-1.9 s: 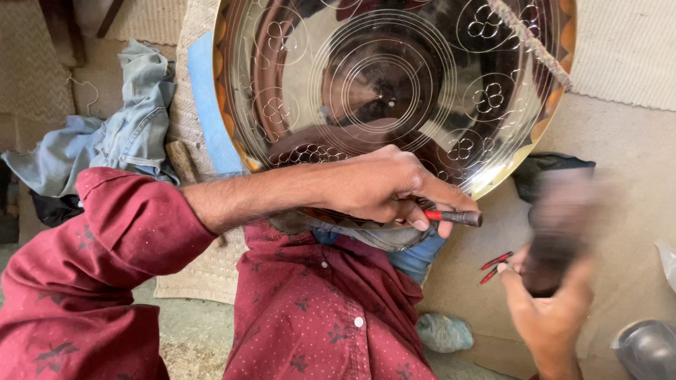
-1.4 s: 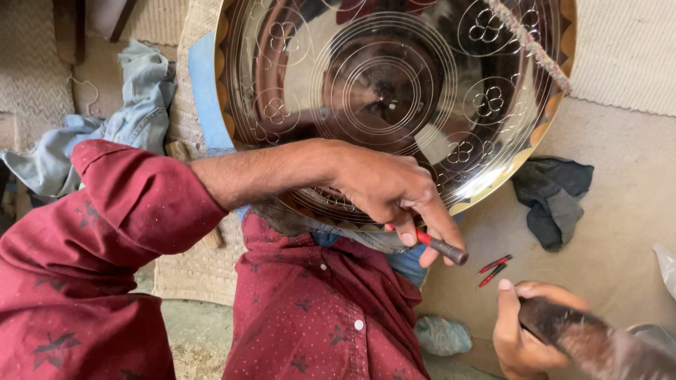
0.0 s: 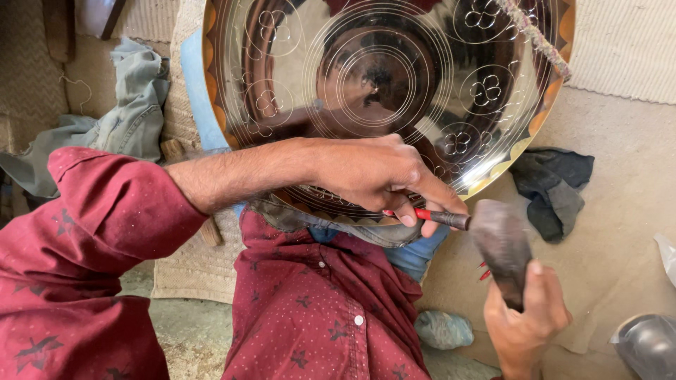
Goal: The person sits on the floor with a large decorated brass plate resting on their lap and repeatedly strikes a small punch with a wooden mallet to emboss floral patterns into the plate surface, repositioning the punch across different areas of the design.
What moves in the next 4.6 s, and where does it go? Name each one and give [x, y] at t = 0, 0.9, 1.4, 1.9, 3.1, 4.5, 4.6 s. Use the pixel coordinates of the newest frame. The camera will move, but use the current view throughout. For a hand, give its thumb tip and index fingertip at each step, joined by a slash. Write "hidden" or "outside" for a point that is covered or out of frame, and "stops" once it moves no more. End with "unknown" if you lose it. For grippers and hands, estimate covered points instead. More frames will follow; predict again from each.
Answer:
metal punch with red band: [436, 217] [430, 225] [421, 241] [452, 200] [412, 157] hidden hidden
dark wooden mallet: [505, 253] [493, 259] [549, 338] [526, 279] [545, 120] [546, 265] [548, 261]
left hand: [410, 228]/[475, 214] [401, 235]/[460, 225] [395, 239]/[455, 257] [424, 205]/[479, 199] [407, 183]/[417, 129] outside/[318, 364] outside/[335, 374]
right hand: [497, 279]/[526, 273] [487, 282]/[514, 274] [488, 281]/[520, 286] [482, 266]/[546, 269] [561, 194]/[584, 78] [470, 218]/[527, 214] [471, 217]/[531, 209]

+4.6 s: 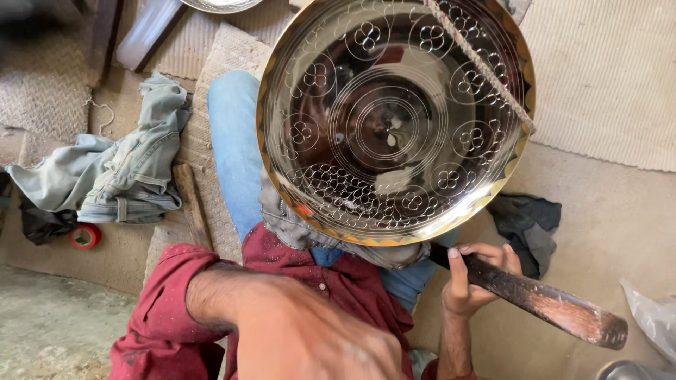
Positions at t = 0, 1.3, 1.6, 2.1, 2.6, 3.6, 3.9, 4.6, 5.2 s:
metal punch with red band: hidden [426, 143] [422, 149] [403, 149] [441, 155] [466, 189] [469, 200] [470, 209] [445, 162]
dark wooden mallet: [528, 296] [636, 158] [504, 149] [512, 124] [603, 128] [597, 276] [532, 241] [514, 257] [606, 184]
left hand: outside/[342, 379] [422, 159]/[428, 122] [418, 157]/[427, 122] [411, 161]/[398, 130] [432, 168]/[450, 131] [447, 205]/[494, 178] [439, 208]/[499, 188] [445, 213]/[491, 215] [431, 177]/[458, 142]
right hand: [457, 253]/[510, 246] [560, 203]/[618, 161] [566, 215]/[550, 142] [593, 188]/[548, 112] [597, 204]/[640, 129] [523, 277]/[624, 276] [509, 272]/[566, 258] [471, 277]/[537, 263] [557, 237]/[634, 209]

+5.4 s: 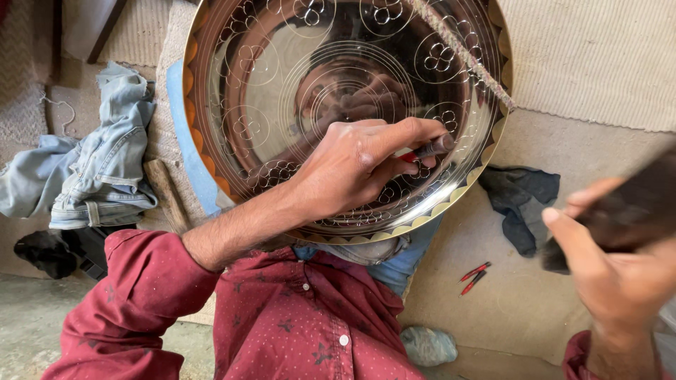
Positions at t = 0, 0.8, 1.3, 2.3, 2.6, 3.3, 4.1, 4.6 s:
metal punch with red band: [428, 150] [384, 143] [360, 149] [428, 163] [441, 185] [438, 161] [405, 156] [373, 155]
dark wooden mallet: [623, 213] [475, 130] [457, 120] [535, 174] [553, 215] [513, 246] [491, 165] [465, 146]
left hand: [413, 164]/[440, 125] [386, 154]/[383, 120] [380, 160]/[354, 142] [414, 177]/[444, 143] [421, 198]/[468, 175] [425, 181]/[461, 151] [398, 166]/[421, 134] [378, 166]/[369, 136]
right hand: [557, 212]/[592, 195] [566, 189]/[523, 104] [573, 179]/[505, 102] [541, 232]/[577, 170] [495, 254]/[556, 210] [466, 254]/[529, 244] [526, 207]/[562, 146] [555, 206]/[506, 121]

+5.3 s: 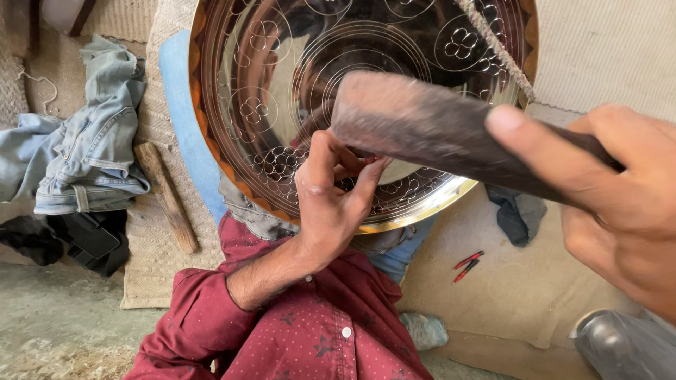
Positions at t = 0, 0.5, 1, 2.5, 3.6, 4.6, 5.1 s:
metal punch with red band: [369, 158] [367, 144] [411, 145] [416, 148] [368, 149] [435, 215] [423, 230]
dark wooden mallet: [465, 135] [572, 89] [516, 126] [556, 182] hidden [496, 258] [457, 264]
left hand: [380, 155]/[357, 145] [383, 156]/[365, 134] [397, 161]/[417, 126] [400, 164]/[429, 125] [376, 162]/[364, 137] [409, 221]/[468, 224] [398, 228]/[452, 248]
right hand: [578, 194]/[507, 128] [576, 161]/[580, 90] [559, 193]/[564, 101] [521, 227]/[600, 193] unknown

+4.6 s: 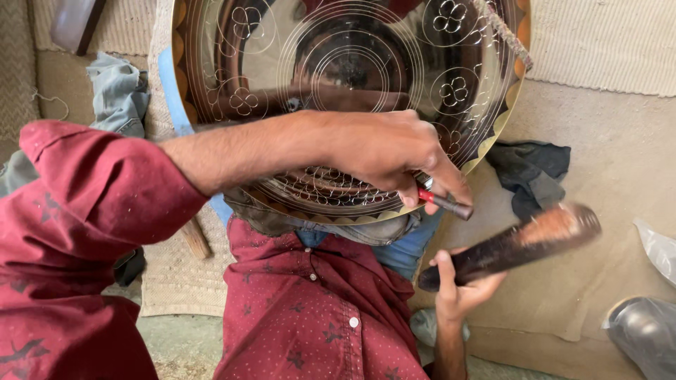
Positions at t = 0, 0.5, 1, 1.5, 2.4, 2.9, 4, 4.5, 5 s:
metal punch with red band: [441, 203] [430, 219] [451, 181] [386, 131] [440, 187] [445, 204] [410, 144] [361, 150] [360, 158]
dark wooden mallet: [512, 246] [472, 255] [505, 233] [624, 138] [544, 213] [503, 245] [516, 188] [494, 125] [533, 41]
left hand: [415, 211]/[476, 210] [405, 219]/[461, 236] [422, 185]/[468, 177] [393, 155]/[385, 108] [413, 192]/[469, 170] [417, 213]/[479, 203] [402, 162]/[431, 128] [383, 162]/[355, 142] [382, 166]/[353, 152]
right hand: [445, 254]/[500, 242] [459, 265]/[498, 269] [450, 259]/[503, 239] [540, 201]/[588, 182] [506, 247]/[562, 215] [466, 259]/[531, 251] [494, 233]/[543, 188] [556, 175]/[544, 108] [568, 139]/[552, 56]

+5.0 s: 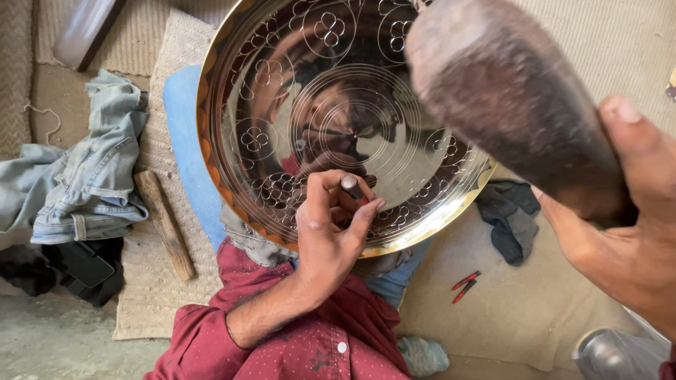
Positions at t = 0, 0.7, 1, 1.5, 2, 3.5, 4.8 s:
decorated brass plate: [351, 114] [351, 114] [351, 114] [351, 114] [351, 114] [351, 114] [369, 130]
metal punch with red band: [355, 191] [375, 180] [399, 180] [429, 201] [433, 212] [223, 29] outside
dark wooden mallet: [518, 111] [466, 135] [487, 154] [529, 207] [513, 234] [421, 271] [421, 271]
braided rope: [461, 59] [461, 59] [461, 59] [461, 59] [461, 59] [461, 59] [432, 45]
left hand: [376, 199]/[349, 185] [386, 198]/[373, 168] [398, 201]/[402, 167] [414, 221]/[444, 187] [415, 227]/[453, 201] [213, 24]/outside outside
right hand: [544, 190]/[532, 124] [555, 194]/[479, 114] [551, 222]/[514, 139] [514, 260]/[555, 198] [496, 269]/[536, 231] [466, 214]/[498, 193] [461, 207]/[456, 216]

